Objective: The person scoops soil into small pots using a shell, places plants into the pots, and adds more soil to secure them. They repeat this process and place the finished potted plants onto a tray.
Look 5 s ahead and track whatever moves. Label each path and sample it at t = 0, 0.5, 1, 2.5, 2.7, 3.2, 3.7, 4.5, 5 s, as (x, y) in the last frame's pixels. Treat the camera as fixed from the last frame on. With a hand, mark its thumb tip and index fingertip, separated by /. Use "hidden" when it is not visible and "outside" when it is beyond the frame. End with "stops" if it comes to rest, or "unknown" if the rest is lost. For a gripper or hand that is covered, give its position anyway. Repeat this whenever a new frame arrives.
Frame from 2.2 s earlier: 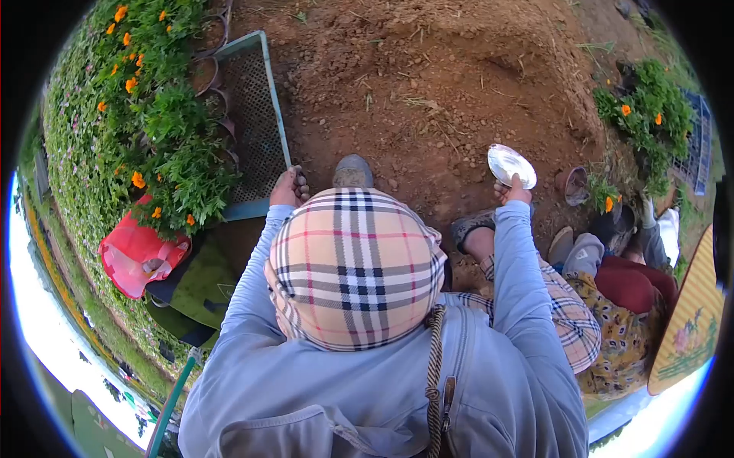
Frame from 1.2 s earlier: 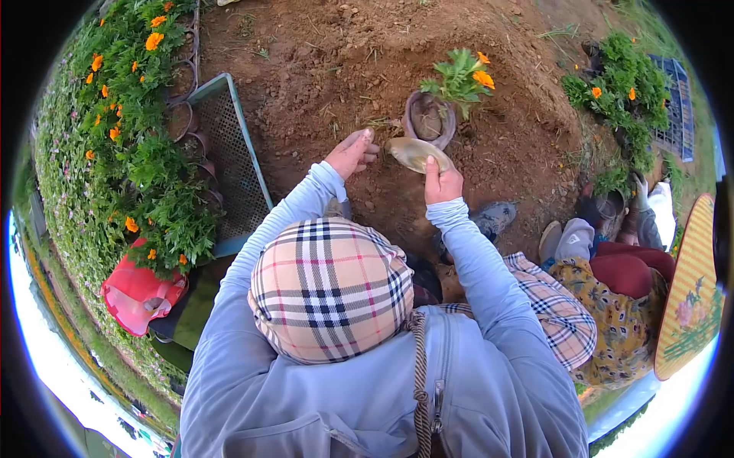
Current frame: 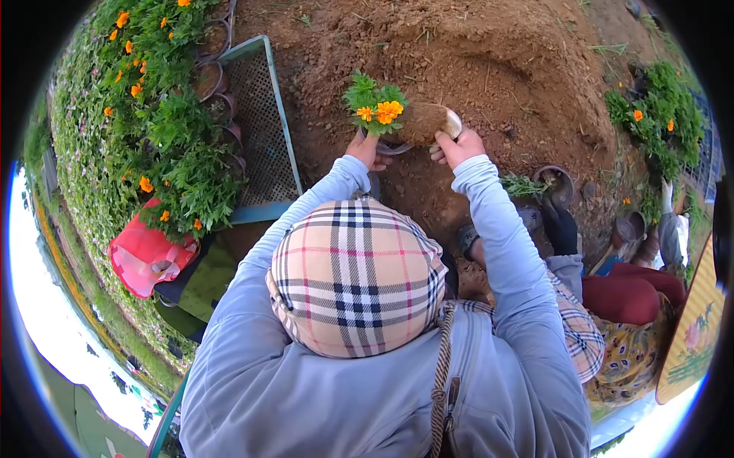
pearly shell scoop: (434, 121) (430, 156) (367, 188) (407, 135) (405, 134) (443, 139) (473, 112) (585, 154) (536, 155)
small pot with orange-flowering marigold: (390, 132) (385, 125) (248, 213) (245, 201) stops
small reddish plastic pot: (554, 187) (554, 187) (554, 187) (454, 102) (409, 116) (425, 113) (414, 113) (448, 102) (438, 126)
slender green seedling: (522, 185) hidden hidden (402, 89) (359, 108) (440, 77) (441, 71) (477, 101) (418, 90)
left hand: (375, 127)/(376, 131) (365, 127)/(368, 123) (249, 220)/(252, 216) (399, 143)/(398, 131) (388, 131)/(387, 126) (413, 127)/(406, 104) (398, 115)/(389, 90) (442, 136)/(433, 100) (413, 121)/(399, 95)
right hand: (445, 132)/(441, 128) (489, 156)/(484, 151) (479, 161)/(476, 157) (475, 132)/(466, 126) (453, 134)/(447, 131) (468, 140)/(461, 125) (478, 134)/(468, 133) (492, 157)/(485, 158) (482, 165)/(478, 166)

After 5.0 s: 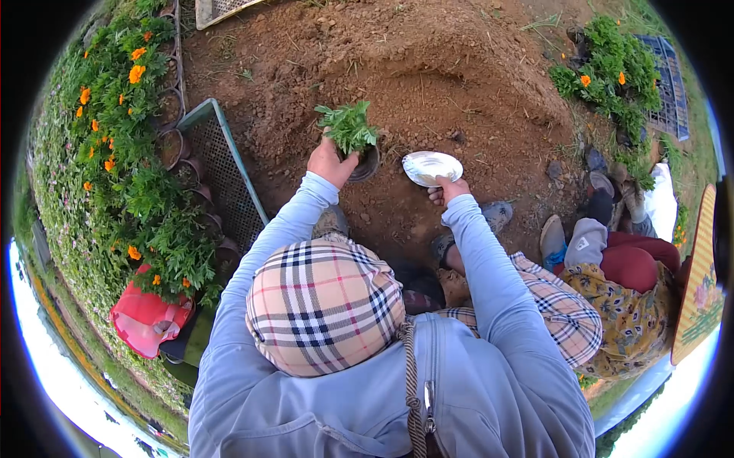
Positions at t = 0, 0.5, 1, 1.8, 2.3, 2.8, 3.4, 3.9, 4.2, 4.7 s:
pearly shell scoop: (432, 168) (391, 151) (412, 151) (500, 177) (511, 179) stops
small reddish plastic pot: (360, 160) (363, 147) (363, 147) (363, 147) (363, 147) (363, 147) (363, 147) (375, 148) (366, 131) (374, 130)
slender green seedling: (347, 126) (320, 137) (328, 130) (331, 126) (326, 123) (349, 136) (366, 94) (375, 94) (327, 74) (337, 58)
small reddish plastic pot: hidden hidden (531, 168) (531, 168) (534, 163) (503, 146) (424, 115) (419, 124) (412, 131) (417, 144)
bushy green seedling: hidden hidden (517, 186) (517, 186) (569, 187) (555, 131) (452, 157) (429, 170) (472, 102) (510, 121)
left hand: (355, 153)/(337, 132) (343, 151)/(337, 140) (351, 141)/(347, 133) (355, 141)/(350, 136) (356, 139)/(351, 130) (364, 155)/(361, 138) (358, 127)/(342, 109) (365, 135)/(359, 127) (347, 120)/(345, 115) (379, 124)/(372, 103)
right hand: (436, 176)/(433, 178) (426, 165)/(420, 166) (428, 160)/(423, 159) (480, 181)/(477, 180) (542, 180)/(537, 180) (508, 172)/(513, 156) (446, 129)/(443, 117) (435, 140)/(435, 112) (433, 126)/(442, 121) (451, 140)/(454, 135)

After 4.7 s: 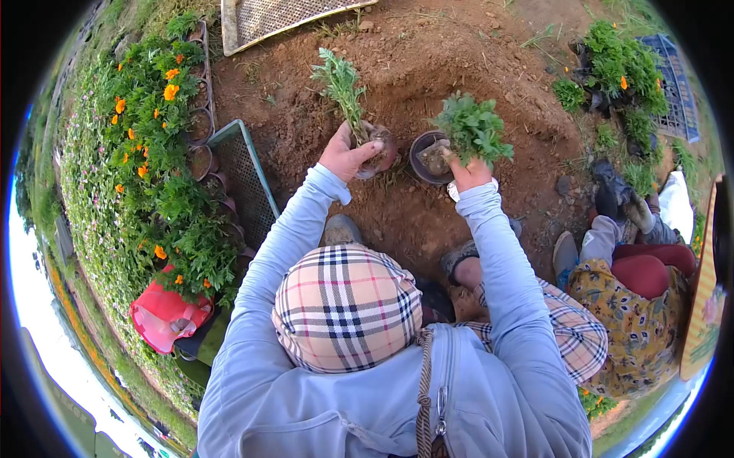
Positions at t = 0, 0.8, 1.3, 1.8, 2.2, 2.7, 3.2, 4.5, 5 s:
pearly shell scoop: (456, 191) (456, 191) (456, 191) (456, 191) (456, 191) (456, 191) (456, 191) (456, 191) (473, 184)
slender green seedling: (342, 87) (595, 87) (595, 139) (627, 144) (500, 170) (374, 171) (342, 172) (430, 192) (427, 182)
small reddish plastic pot: (434, 158) (434, 158) (434, 158) (434, 158) (434, 158) (432, 180) (411, 195) hidden hidden
bushy green seedling: (473, 128) (703, 326) (678, 355) hidden (583, 336) (397, 212) (374, 188) (459, 198) (442, 195)
left hand: (379, 144)/(375, 126) (540, 221)/(546, 165) (563, 239)/(558, 201) (580, 220)/(572, 181) (476, 216)/(455, 197) (405, 212)/(387, 212) (397, 201)/(396, 198) (413, 191)/(410, 189) (421, 193)/(413, 189)
right hand: (449, 157)/(454, 153) (601, 216)/(581, 184) (586, 236)/(581, 180) (554, 331)/(588, 213) (489, 248)/(481, 201) (450, 213)/(455, 171) (430, 191)/(431, 182) (437, 195)/(437, 182) (474, 188)/(467, 192)

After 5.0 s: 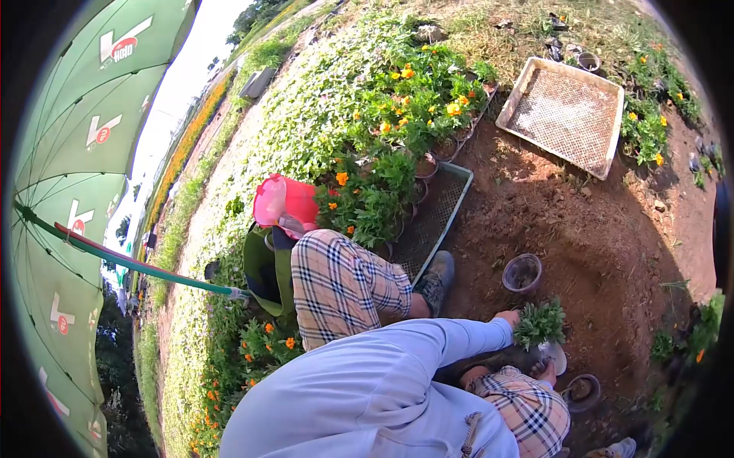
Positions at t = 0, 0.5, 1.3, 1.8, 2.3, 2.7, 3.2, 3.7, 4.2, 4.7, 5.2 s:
pearly shell scoop: (553, 356) (554, 356) (559, 351) (595, 344) (543, 335) (548, 343) (553, 352) (538, 350) stops
slender green seedling: (533, 324) (526, 330) (522, 334) (514, 342) (512, 344) (522, 325) (522, 308) (438, 165) (420, 163) (428, 158) (420, 163)
small reddish plastic pot: hidden (522, 355) (530, 328) (529, 327) (526, 326) (531, 328) (503, 263) (470, 202) (448, 178) stops
bushy green seedling: (546, 324) (537, 330) (528, 340) (520, 348) (518, 350) (527, 333) (532, 312) (451, 169) (427, 167) (436, 163) (428, 168)
left hand: (525, 326)/(521, 321) (522, 331)/(523, 322) (521, 322)/(529, 325) (510, 339)/(527, 329) (510, 334)/(522, 327) (524, 318)/(529, 316) (531, 327)/(534, 324) (450, 201)/(451, 203) (446, 176)/(442, 177) (443, 183)/(426, 181) (448, 200)/(443, 199)
right hand: (552, 358)/(545, 358) (562, 363)/(553, 367) (557, 364)/(558, 362) (596, 345)/(597, 343) (550, 347)/(556, 336) (546, 348)/(551, 335) (549, 362)/(549, 357) (535, 361)/(535, 358) (541, 362)/(542, 359) stops

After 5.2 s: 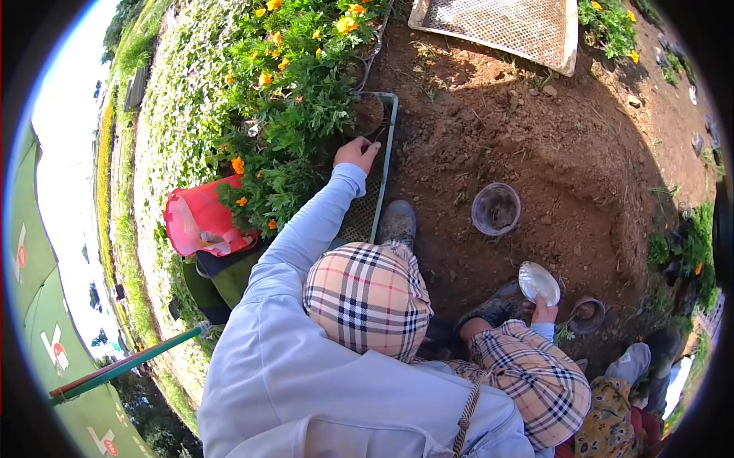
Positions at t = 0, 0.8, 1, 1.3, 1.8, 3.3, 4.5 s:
pearly shell scoop: (538, 283) (536, 280) (535, 267) (609, 310) (621, 280) (552, 270) (562, 276)
small reddish plastic pot: (497, 210) (497, 210) (497, 210) (499, 210) (550, 306) (574, 330) (574, 330)
small pot with single-bloom marigold: (586, 315) (586, 315) (586, 315) (586, 315) (599, 283) (521, 252) (374, 136)
left hand: (375, 142)/(368, 142) (411, 138)/(403, 117) (467, 201)/(477, 180) (504, 217)/(522, 187) (553, 301)/(557, 281) (516, 251)/(516, 228) (365, 146)/(378, 151)
right hand: (540, 296)/(539, 290) (540, 289)/(541, 280) (549, 280)/(552, 265) (609, 317)/(607, 314) (611, 292)/(614, 284) (564, 285)/(565, 274) (561, 288)/(558, 283)

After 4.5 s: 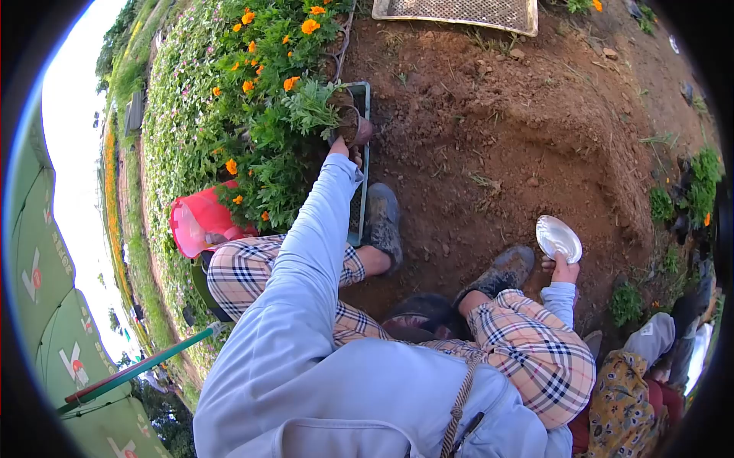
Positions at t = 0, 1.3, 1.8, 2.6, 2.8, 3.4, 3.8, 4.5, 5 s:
pearly shell scoop: (559, 239) (557, 242) (557, 237) (579, 321) (612, 309) (604, 308) (551, 257) hidden hidden
small pot with single-bloom marigold: (350, 124) (348, 101) stops
left hand: (343, 133)/(356, 137) (342, 94)/(354, 102) (357, 121)/(358, 128) (465, 264)/(466, 257) (468, 268)/(469, 262) (473, 265)/(474, 252) (470, 299)/(497, 233) (455, 338)/(504, 253) (437, 332)/(475, 253)
right hand: (559, 253)/(556, 248) (559, 255)/(554, 252) (558, 250)/(553, 247) (578, 331)/(573, 327) (610, 318)/(604, 312) (606, 317)/(610, 310) (557, 278)/(560, 272) (640, 303)/(643, 295) (677, 302)/(682, 286)

